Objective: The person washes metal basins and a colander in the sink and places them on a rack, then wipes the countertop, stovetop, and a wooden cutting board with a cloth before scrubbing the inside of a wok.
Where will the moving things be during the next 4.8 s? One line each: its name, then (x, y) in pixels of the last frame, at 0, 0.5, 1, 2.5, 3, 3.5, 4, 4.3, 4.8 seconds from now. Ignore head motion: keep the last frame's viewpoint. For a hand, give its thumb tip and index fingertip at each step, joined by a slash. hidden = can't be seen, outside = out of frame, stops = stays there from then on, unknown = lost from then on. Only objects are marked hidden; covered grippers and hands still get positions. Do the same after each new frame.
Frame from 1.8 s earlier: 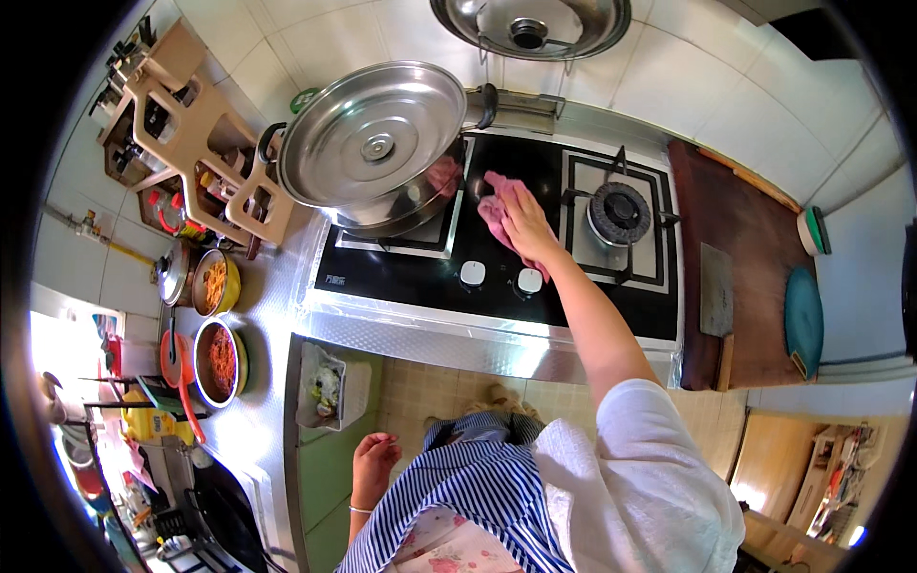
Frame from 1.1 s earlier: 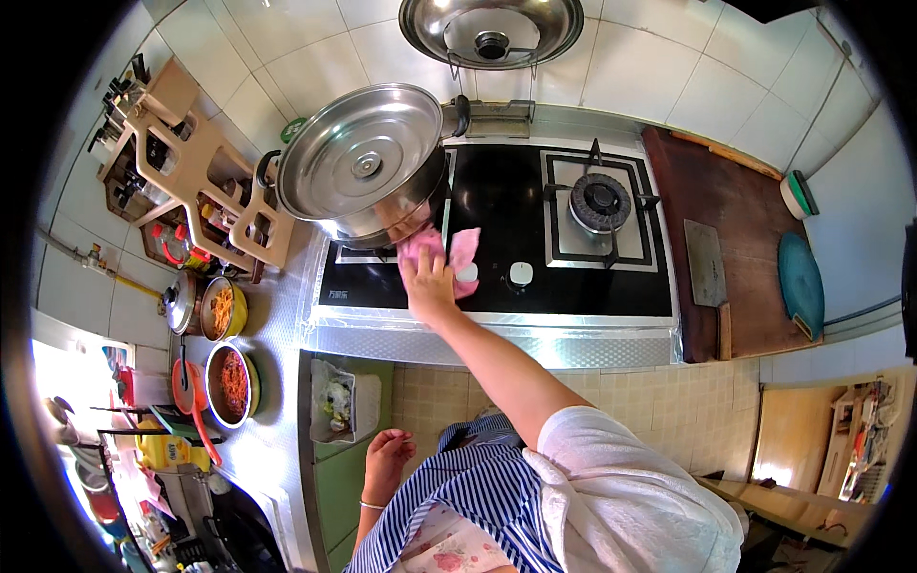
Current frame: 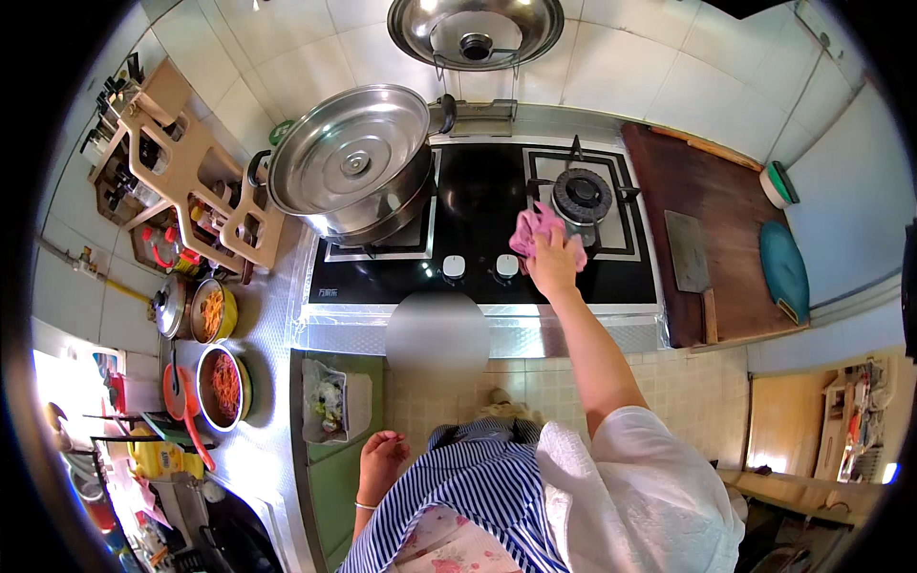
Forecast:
pink cloth: (545, 235) (609, 468) (520, 165) (560, 286) (525, 220) (545, 268) (484, 178) (476, 214) (392, 282)
left hand: (391, 440)/(392, 437) (374, 430)/(375, 428) (371, 418)/(371, 415) (390, 412)/(391, 409) (392, 412)/(393, 409) (396, 407)/(397, 403) (410, 443)/(411, 440) (399, 425)/(399, 421) (381, 448)/(381, 445)
right hand: (532, 258)/(537, 237) (589, 441)/(600, 440) (524, 147)/(518, 139) (541, 296)/(540, 279) (512, 232)/(511, 209) (539, 269)/(532, 251) (448, 184)/(445, 171) (446, 228)/(448, 212) (368, 307)/(366, 280)

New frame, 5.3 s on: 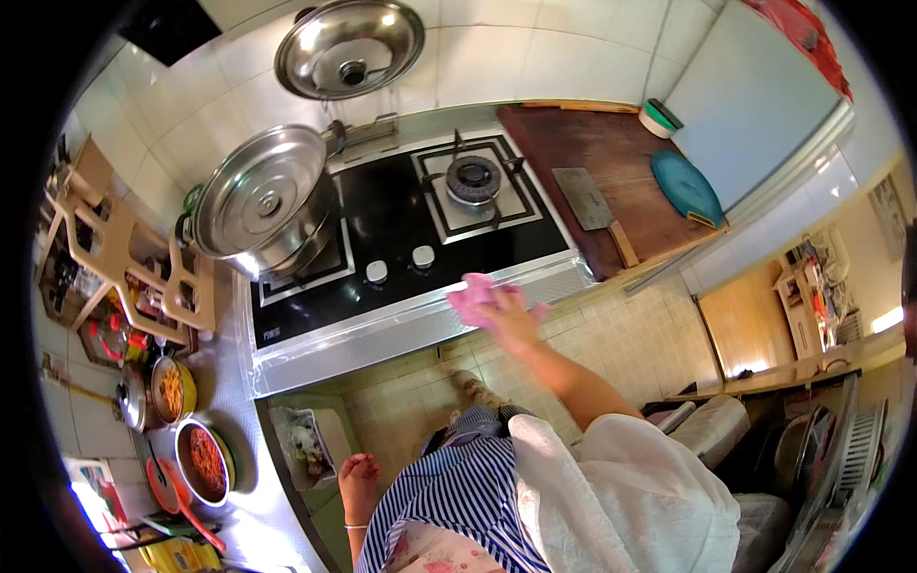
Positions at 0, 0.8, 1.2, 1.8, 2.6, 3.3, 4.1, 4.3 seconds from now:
pink cloth: (481, 301) (583, 219) (558, 175) (617, 223) (604, 132) (640, 243) (583, 135) (554, 149)
left hand: (363, 460)/(363, 458) (627, 280)/(613, 261) (615, 276)/(594, 249) (606, 275)/(591, 264) (609, 274)/(593, 269) (597, 276)/(592, 272) (631, 286)/(624, 285) (627, 295)/(619, 295)
right hand: (486, 326)/(478, 312) (578, 235)/(568, 227) (565, 187)/(555, 177) (625, 242)/(617, 228) (596, 136)/(596, 128) (653, 259)/(649, 257) (566, 122)/(577, 119) (548, 152)/(546, 138)

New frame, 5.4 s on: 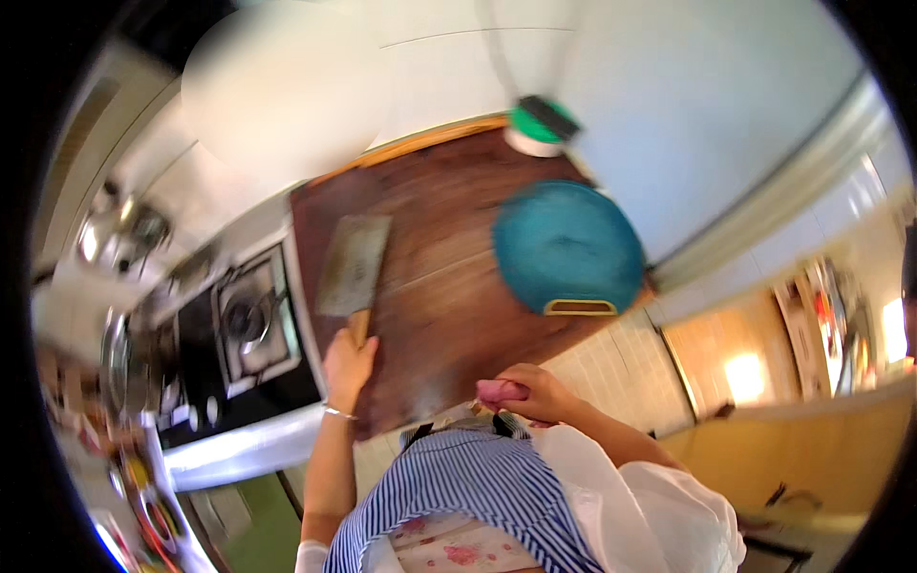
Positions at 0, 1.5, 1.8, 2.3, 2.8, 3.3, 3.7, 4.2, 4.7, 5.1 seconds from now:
pink cloth: (503, 391) (389, 386) (289, 506) outside outside outside outside outside outside outside
cleaver with wooden handle: (355, 275) (367, 197) (367, 197) hidden hidden hidden hidden hidden hidden hidden
left hand: (375, 339)/(353, 340) (288, 557)/(281, 551) outside outside outside outside outside outside stops
right hand: (504, 405)/(500, 381) (398, 394)/(381, 381) (281, 506)/(265, 497) outside outside outside outside outside outside outside

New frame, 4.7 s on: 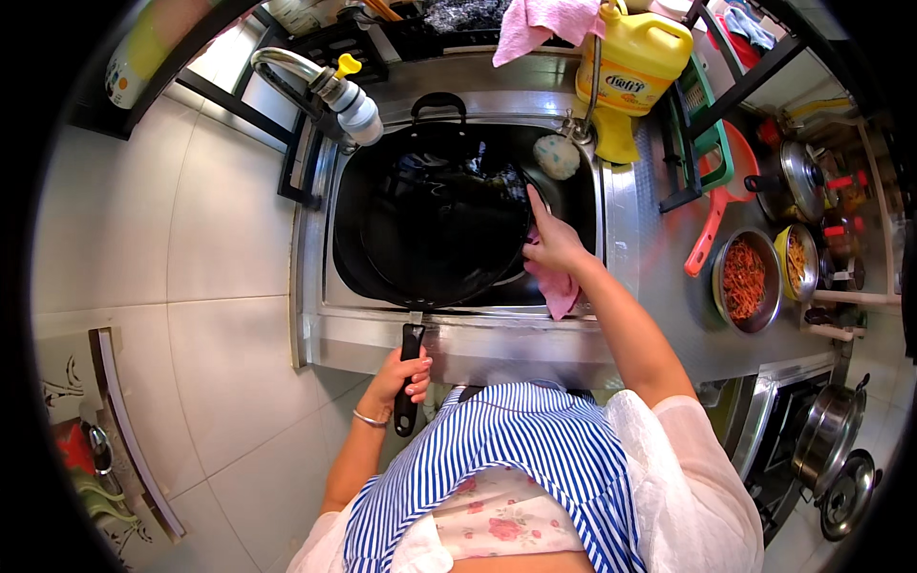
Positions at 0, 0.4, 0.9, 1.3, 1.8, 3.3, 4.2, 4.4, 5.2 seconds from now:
pink cloth: (555, 282) (567, 291) (572, 279) (574, 283) (591, 270) (562, 301) (565, 279) (560, 271) (520, 230)
black wok with long handle: (433, 215) (431, 209) (424, 210) (416, 208) (409, 203) (447, 216) (408, 190) stops
round metal basin: (506, 237) (506, 229) (517, 232) (520, 230) (516, 233) (532, 238) (522, 230) stops
left hand: (428, 360)/(418, 362) (414, 359)/(403, 360) (421, 358)/(409, 358) (412, 357)/(400, 356) (391, 351)/(380, 350) (436, 370)/(429, 367) (399, 353)/(390, 343) (397, 352)/(388, 340) (411, 352)/(402, 338)
right hand: (530, 250)/(534, 185) (544, 286)/(547, 280) (548, 274)/(555, 279) (553, 277)/(552, 270) (528, 270)/(528, 260) (547, 271)/(547, 261) (531, 248)/(536, 240) (533, 231)/(538, 223) (528, 227)/(526, 217)

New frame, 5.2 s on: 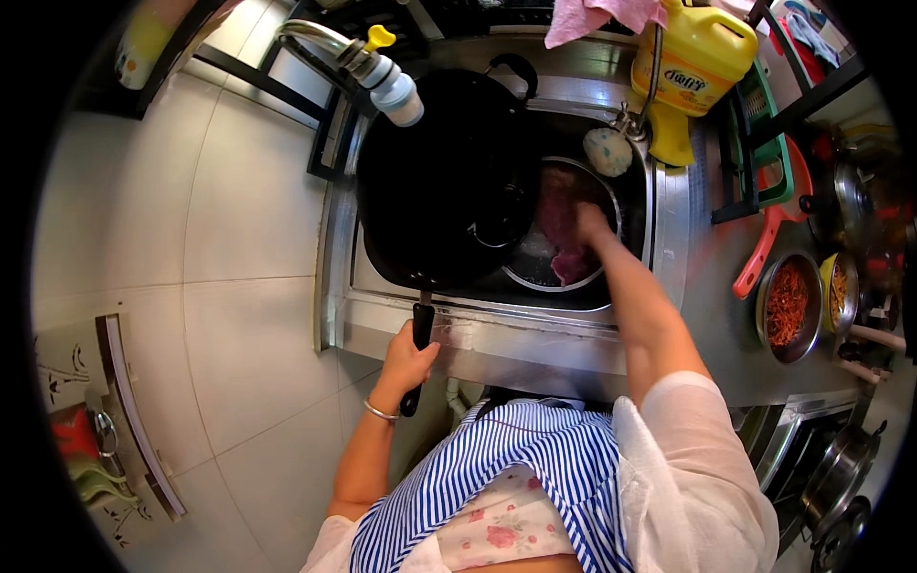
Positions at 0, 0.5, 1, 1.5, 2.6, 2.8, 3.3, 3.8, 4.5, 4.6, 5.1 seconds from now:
pink cloth: (562, 226) (473, 169) (464, 127) (412, 251) (583, 252) (583, 252) (583, 252) (555, 222) (489, 157) (351, 134) (504, 127)
black wok with long handle: (447, 179) (446, 190) (444, 201) (455, 194) (455, 171) (477, 205) (518, 216) (436, 202) (452, 241) (461, 241) (483, 218)
left hand: (437, 346)/(429, 329) (446, 350)/(438, 340) (459, 358)/(454, 346) (447, 357)/(442, 344) (416, 335)/(408, 322) (435, 361)/(430, 347) (485, 334)/(484, 298) (433, 359)/(436, 326) (429, 359)/(451, 312) (436, 349)/(458, 303) (458, 335)/(471, 294)
right hand: (570, 222)/(568, 211) (501, 139)/(508, 115) (452, 98)/(477, 95) (429, 294)/(408, 265) (537, 198)/(538, 183) (572, 205)/(568, 198) (514, 130)/(516, 118) (554, 273)/(541, 228) (512, 105)/(530, 74) (432, 60)/(471, 19) (518, 92)/(524, 85)

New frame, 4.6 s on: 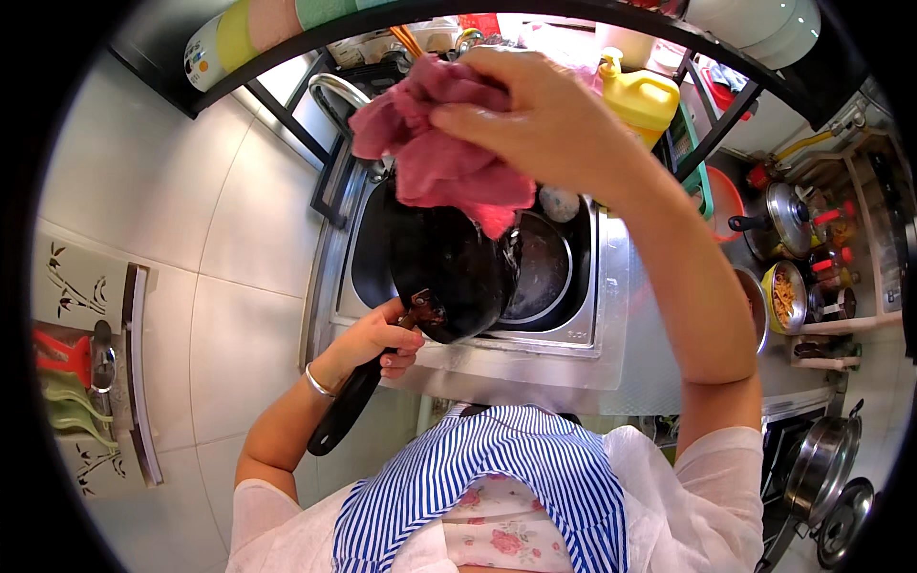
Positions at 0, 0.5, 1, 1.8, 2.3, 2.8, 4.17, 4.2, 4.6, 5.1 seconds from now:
pink cloth: (437, 143) (479, 176) (528, 297) (516, 274) (522, 278) (526, 278) (504, 237) (504, 232) (529, 199) (519, 228)
black wok with long handle: (441, 261) (453, 247) (453, 242) (434, 247) (432, 277) (394, 307) (363, 331) stops
left hand: (418, 344)/(437, 310) (436, 333)/(447, 303) (425, 346)/(441, 316) (407, 367)/(426, 322) (367, 396)/(380, 360) (371, 424)/(374, 393) (474, 288)/(457, 238) (493, 259)/(470, 208) (495, 202)/(509, 190) (497, 210)/(508, 203)
right hand: (445, 124)/(465, 100) (491, 151)/(496, 145) (521, 281)/(521, 267) (519, 303)/(507, 277) (536, 284)/(535, 279) (536, 293)/(531, 284) (528, 198)/(526, 192) (522, 185)/(520, 179) (558, 169)/(550, 164) (556, 192)/(527, 187)

